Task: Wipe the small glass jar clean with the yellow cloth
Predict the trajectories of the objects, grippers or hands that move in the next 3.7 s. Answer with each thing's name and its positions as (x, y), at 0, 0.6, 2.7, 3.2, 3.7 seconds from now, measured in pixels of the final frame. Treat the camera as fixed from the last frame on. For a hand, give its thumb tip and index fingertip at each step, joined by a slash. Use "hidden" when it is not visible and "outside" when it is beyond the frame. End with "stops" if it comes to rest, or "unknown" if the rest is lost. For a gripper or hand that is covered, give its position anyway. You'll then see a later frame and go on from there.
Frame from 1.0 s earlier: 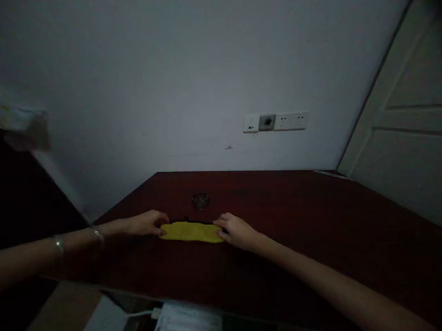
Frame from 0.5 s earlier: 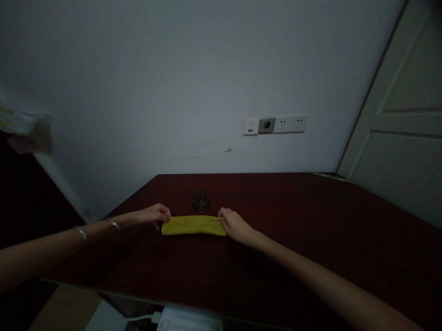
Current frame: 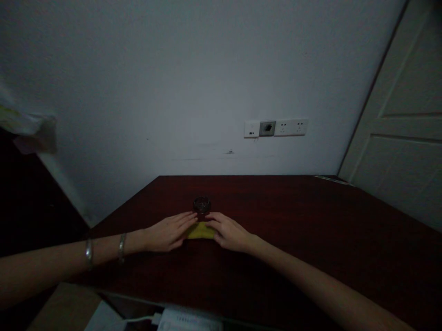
yellow cloth with black trim: (199, 231) (196, 223) (192, 220) stops
right hand: (215, 234)/(204, 225) (208, 244)/(203, 227) unknown

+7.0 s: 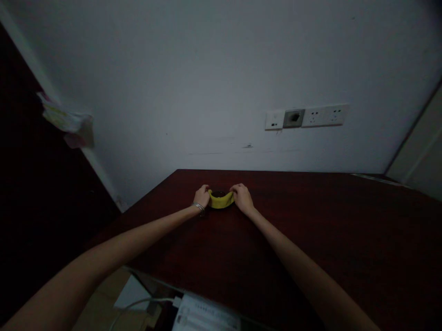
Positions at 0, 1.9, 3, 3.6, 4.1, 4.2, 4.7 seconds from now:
yellow cloth with black trim: (221, 202) (248, 195) hidden (282, 216) (282, 220) (282, 220) (285, 222)
small round glass jar: (220, 194) (249, 187) hidden (289, 206) stops
left hand: (212, 189)/(211, 186) (242, 178)/(240, 179) unknown

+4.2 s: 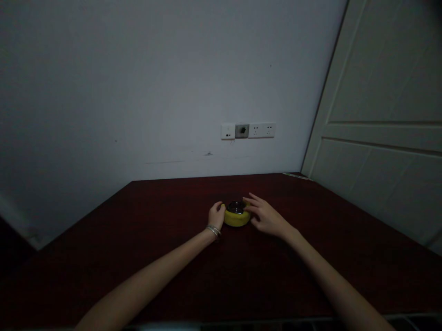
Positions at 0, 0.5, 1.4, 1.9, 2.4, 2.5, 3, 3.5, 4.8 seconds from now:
yellow cloth with black trim: (236, 220) (239, 221) (238, 212) (239, 218) (237, 204) (237, 205) (254, 189) (236, 201) (238, 206)
left hand: (224, 201)/(223, 199) (225, 209)/(226, 203) (239, 213)/(238, 208) (230, 211)/(235, 210) (229, 200)/(234, 192) (229, 201)/(233, 191) (232, 214)/(227, 194) (242, 218)/(235, 196) (242, 220)/(233, 199)
right hand: (253, 218)/(243, 211) (256, 216)/(252, 217) (240, 206)/(241, 206) (240, 208)/(237, 195) (239, 205)/(236, 205) (239, 206)/(238, 206) (255, 188)/(253, 188) (245, 201)/(236, 202) (244, 206)/(240, 209)

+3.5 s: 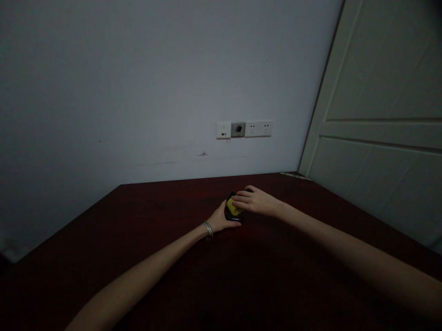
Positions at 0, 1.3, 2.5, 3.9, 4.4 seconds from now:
yellow cloth with black trim: (234, 206) (236, 212) (236, 195) hidden (240, 211)
right hand: (244, 207)/(233, 207) (242, 211)/(238, 215) (244, 192)/(235, 196) unknown

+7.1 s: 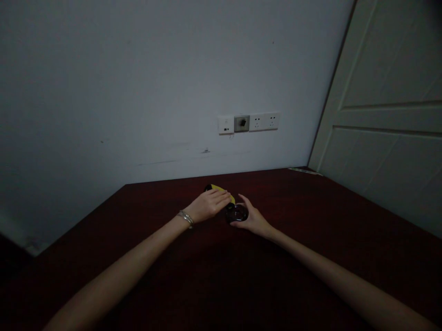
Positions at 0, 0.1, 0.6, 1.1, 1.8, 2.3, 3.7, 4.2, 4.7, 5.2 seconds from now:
yellow cloth with black trim: (220, 192) (221, 194) (223, 196) (225, 198) (228, 206) (232, 213) (227, 199) (227, 206) (228, 213) (226, 176)
left hand: (220, 204)/(233, 202) (226, 210)/(235, 210) (233, 215)/(238, 217) (226, 220)/(236, 219) (234, 219)/(234, 217) (232, 210)/(235, 215) (227, 218)/(231, 217) (231, 221)/(237, 218) (233, 209)/(240, 200) (223, 173)/(222, 159)
right hand: (232, 225)/(238, 194) (231, 225)/(237, 195) (231, 226)/(236, 195) (232, 225)/(236, 198) (232, 227)/(236, 201) (231, 226)/(235, 206) (232, 228)/(236, 200) (232, 227)/(237, 205) (231, 226)/(237, 205) (230, 229)/(237, 196)

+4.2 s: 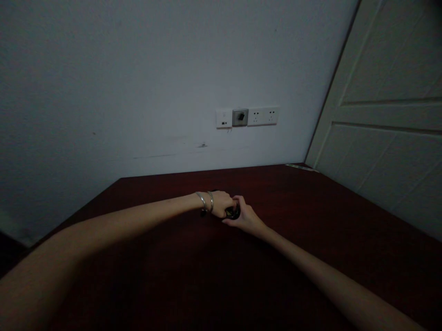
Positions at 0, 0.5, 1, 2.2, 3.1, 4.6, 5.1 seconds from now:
yellow cloth with black trim: (221, 201) (222, 208) (221, 171) (257, 189) (235, 193) (226, 198) (228, 200)
small round glass jar: (233, 211) (232, 211) (228, 211) stops
left hand: (225, 216)/(231, 213) (227, 204)/(234, 195) (217, 167)/(217, 153) (227, 195)/(222, 177) (228, 222)/(219, 187) (230, 223)/(220, 191) (231, 225)/(221, 191)
right hand: (225, 222)/(231, 200) (224, 221)/(231, 200) (223, 224)/(232, 192) (257, 181)/(255, 183) (242, 197)/(229, 190) (233, 199)/(221, 197) (235, 200)/(226, 200)

